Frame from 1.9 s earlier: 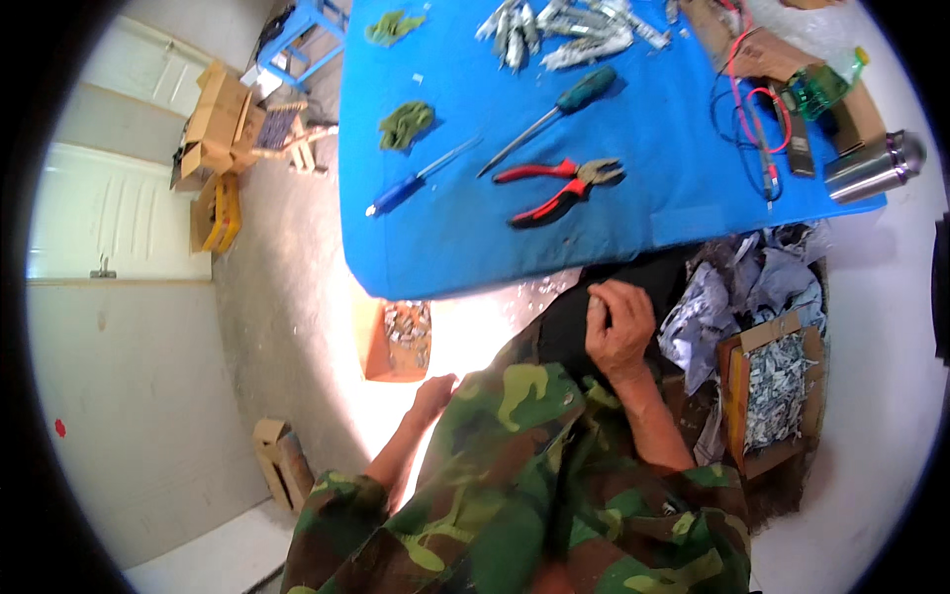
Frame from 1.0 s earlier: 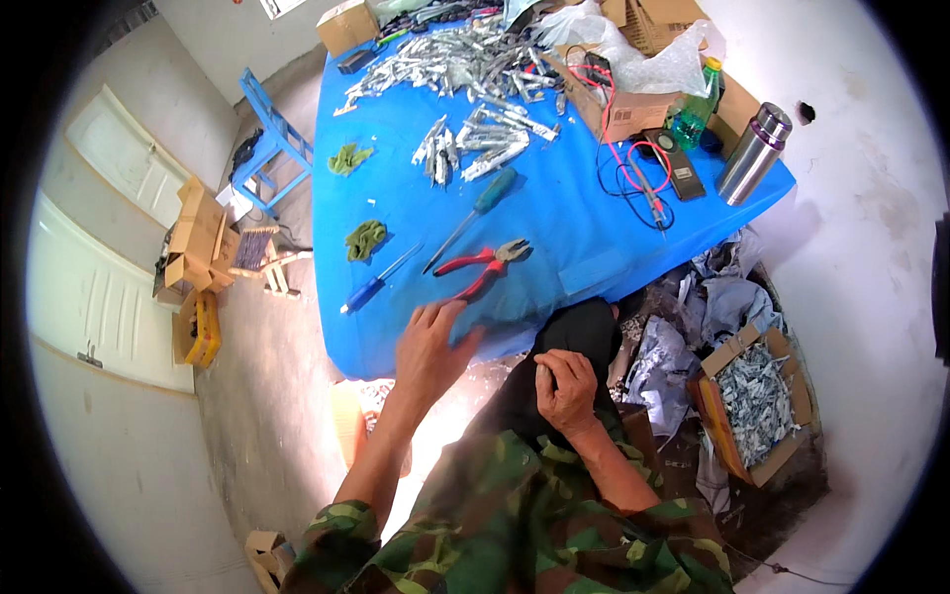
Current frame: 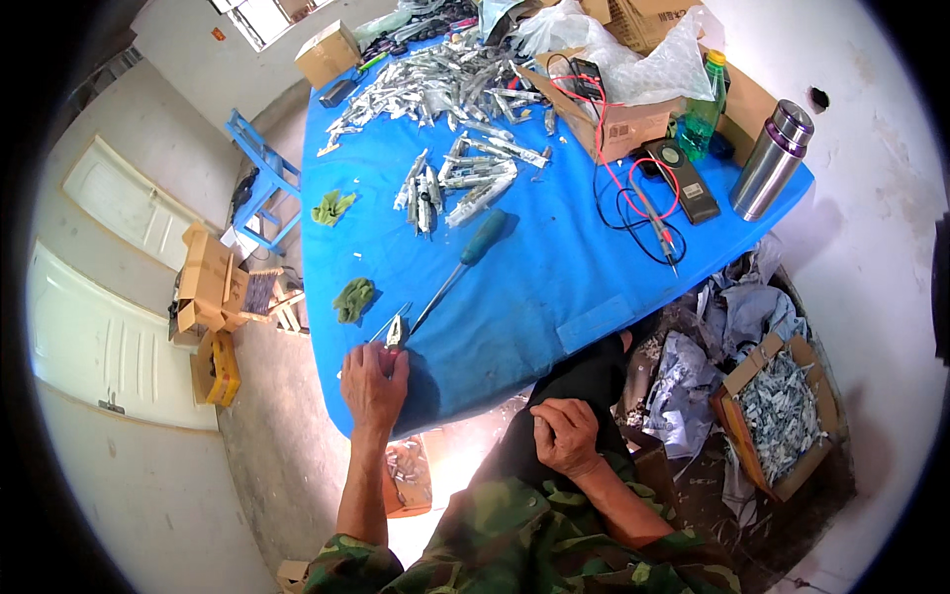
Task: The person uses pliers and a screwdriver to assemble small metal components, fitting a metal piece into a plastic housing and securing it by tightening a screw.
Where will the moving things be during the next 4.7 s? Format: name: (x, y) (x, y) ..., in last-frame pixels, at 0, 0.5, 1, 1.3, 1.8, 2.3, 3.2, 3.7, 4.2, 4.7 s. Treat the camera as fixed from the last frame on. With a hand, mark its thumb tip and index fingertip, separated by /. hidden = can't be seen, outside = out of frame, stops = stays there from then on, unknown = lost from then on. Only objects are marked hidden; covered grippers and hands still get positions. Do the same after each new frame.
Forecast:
red-handled pliers: (395, 340) hidden hidden hidden (392, 363) stops
white plastic housing with metal shaft: (481, 199) (481, 199) (477, 199) (541, 251) (653, 424) (637, 441) (614, 467) (608, 471) (605, 470) (669, 432)
left hand: (400, 356)/(384, 346) (455, 236)/(447, 226) (446, 223)/(441, 222) (487, 273)/(490, 285) (598, 445)/(597, 433) (609, 459)/(615, 434) (597, 480)/(603, 454) (581, 477)/(572, 461) (582, 476)/(569, 461) (596, 466)/(577, 458)
right hand: (543, 414)/(539, 410) (542, 416)/(538, 412) (546, 418)/(542, 413) (571, 413)/(570, 403) (693, 419)/(677, 400) (683, 428)/(673, 410) (610, 475)/(623, 453) (608, 481)/(615, 463) (601, 481)/(607, 467) (674, 432)/(656, 425)

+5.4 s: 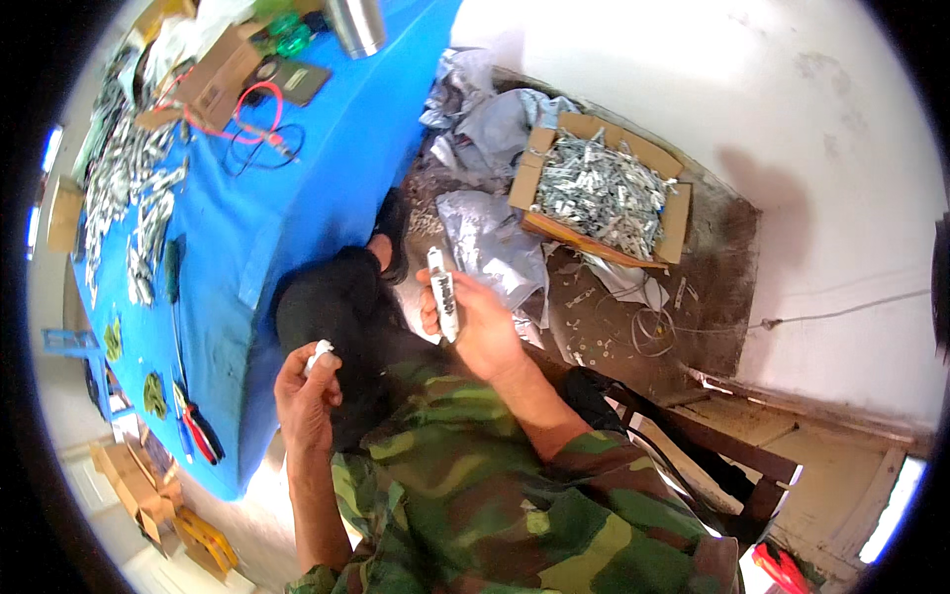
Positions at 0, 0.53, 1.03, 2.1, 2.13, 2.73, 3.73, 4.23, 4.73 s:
white plastic housing with metal shaft: (442, 296) (494, 292) (463, 300) (381, 394) (380, 395) (380, 388) (403, 393) (427, 370) (419, 363)
thin white plastic cover strip: hidden hidden hidden hidden hidden hidden (397, 421) (395, 414) (371, 374)
left hand: (328, 355)/(327, 350) (475, 268)/(459, 233) (454, 330)/(443, 308) (388, 417)/(375, 402) (388, 418)/(377, 403) (388, 417)/(372, 414) (383, 409)/(372, 391) (374, 409)/(364, 390) (337, 390)/(318, 366)
right hand: (453, 284)/(421, 277) (505, 286)/(481, 276) (474, 297)/(453, 282) (398, 395)/(368, 378) (396, 396)/(367, 380) (398, 382)/(371, 374) (397, 374)/(381, 373) (421, 332)/(406, 341) (390, 377)/(389, 370)

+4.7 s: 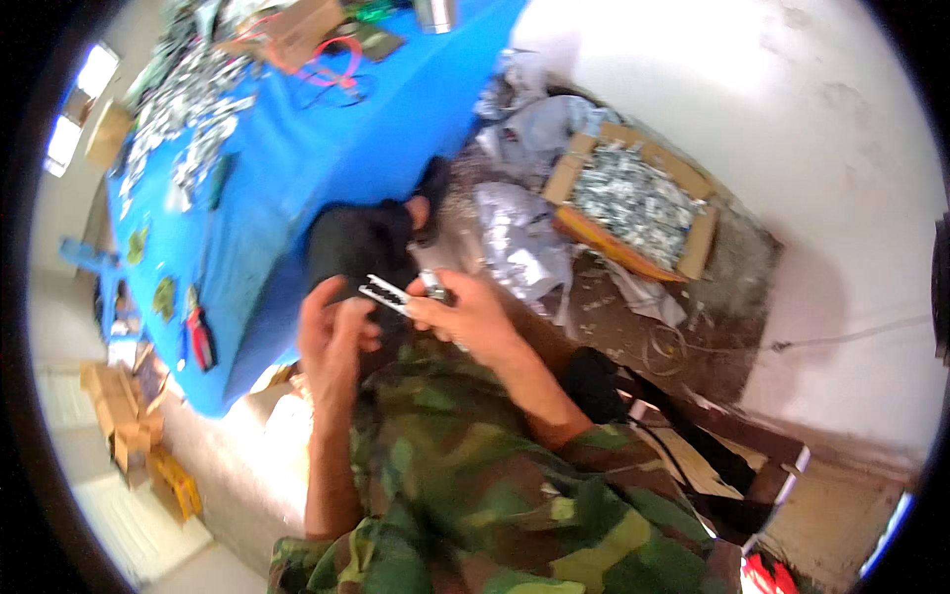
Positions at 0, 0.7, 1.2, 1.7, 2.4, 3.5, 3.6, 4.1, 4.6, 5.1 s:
white plastic housing with metal shaft: (439, 294) (516, 264) (473, 249) (552, 266) (526, 271) (414, 261) (418, 256) (400, 261) (322, 285) (318, 266)
left hand: (354, 303)/(341, 282) (372, 306)/(372, 301) (446, 288)/(449, 270) (505, 279)/(505, 279) (453, 255)/(463, 241) (354, 241)/(361, 268) (357, 243)/(364, 274) (339, 250)/(349, 282) (274, 261)/(291, 280) (295, 310)/(299, 306)
right hand: (408, 300)/(409, 297) (546, 222)/(531, 229) (487, 200)/(469, 219) (595, 237)/(567, 239) (591, 264)/(566, 267) (419, 280)/(423, 249) (424, 269)/(427, 246) (407, 267)/(413, 248) (339, 305)/(340, 276) (323, 256)/(317, 244)

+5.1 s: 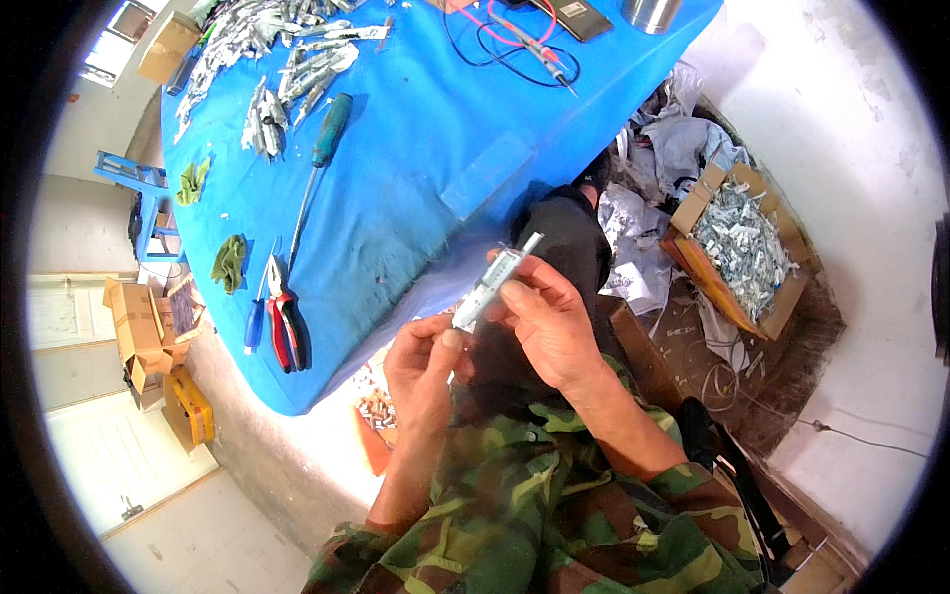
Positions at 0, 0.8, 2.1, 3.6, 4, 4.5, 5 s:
green-handled screwdriver: (316, 168) (316, 168) (316, 168) (275, 313) (288, 318) (317, 341) (326, 366)
white plastic housing with metal shaft: (491, 287) (466, 287) (442, 260) (429, 260) (425, 258) (428, 253) (421, 259)
left hand: (447, 332)/(449, 325) (464, 339)/(466, 333) (270, 321)/(266, 324) (220, 338)/(182, 307) (224, 357)/(206, 336) (280, 384)/(258, 368) (314, 404)/(300, 369)
right hand: (508, 282)/(494, 257) (470, 302)/(455, 277) (456, 282)/(438, 277) (441, 277)/(427, 285) (437, 279)/(424, 289) (434, 272)/(425, 289) (427, 279)/(438, 293)

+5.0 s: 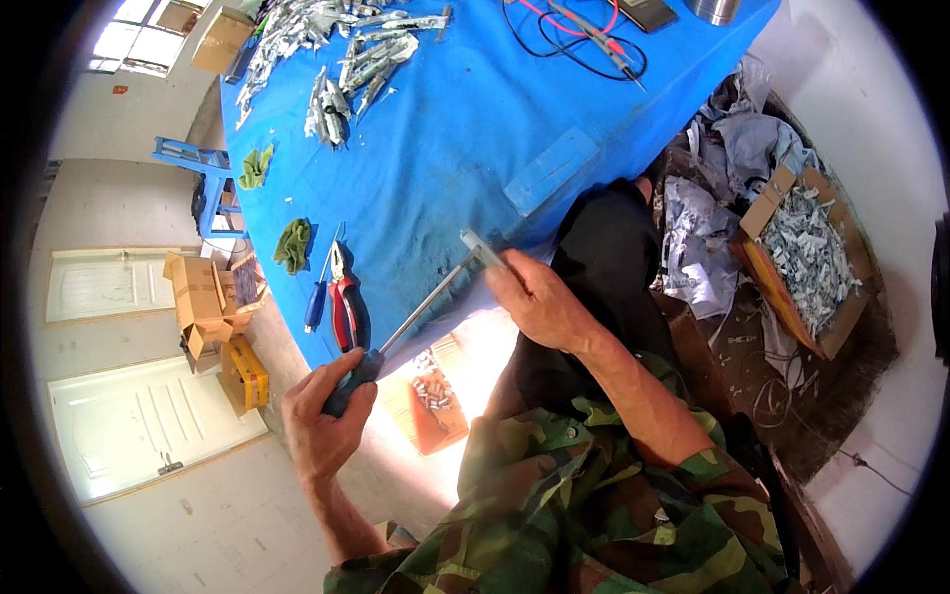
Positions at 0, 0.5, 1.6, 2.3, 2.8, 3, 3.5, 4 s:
green-handled screwdriver: (382, 352) (387, 350) (388, 356) (392, 362) (395, 358) (392, 358) (400, 366) (396, 365)
left hand: (366, 387)/(356, 353) (369, 386)/(360, 351) (375, 389)/(368, 359) (374, 399)/(367, 366) (380, 395)/(371, 362) (376, 396)/(367, 360) (386, 405)/(377, 373) (379, 400)/(372, 367)

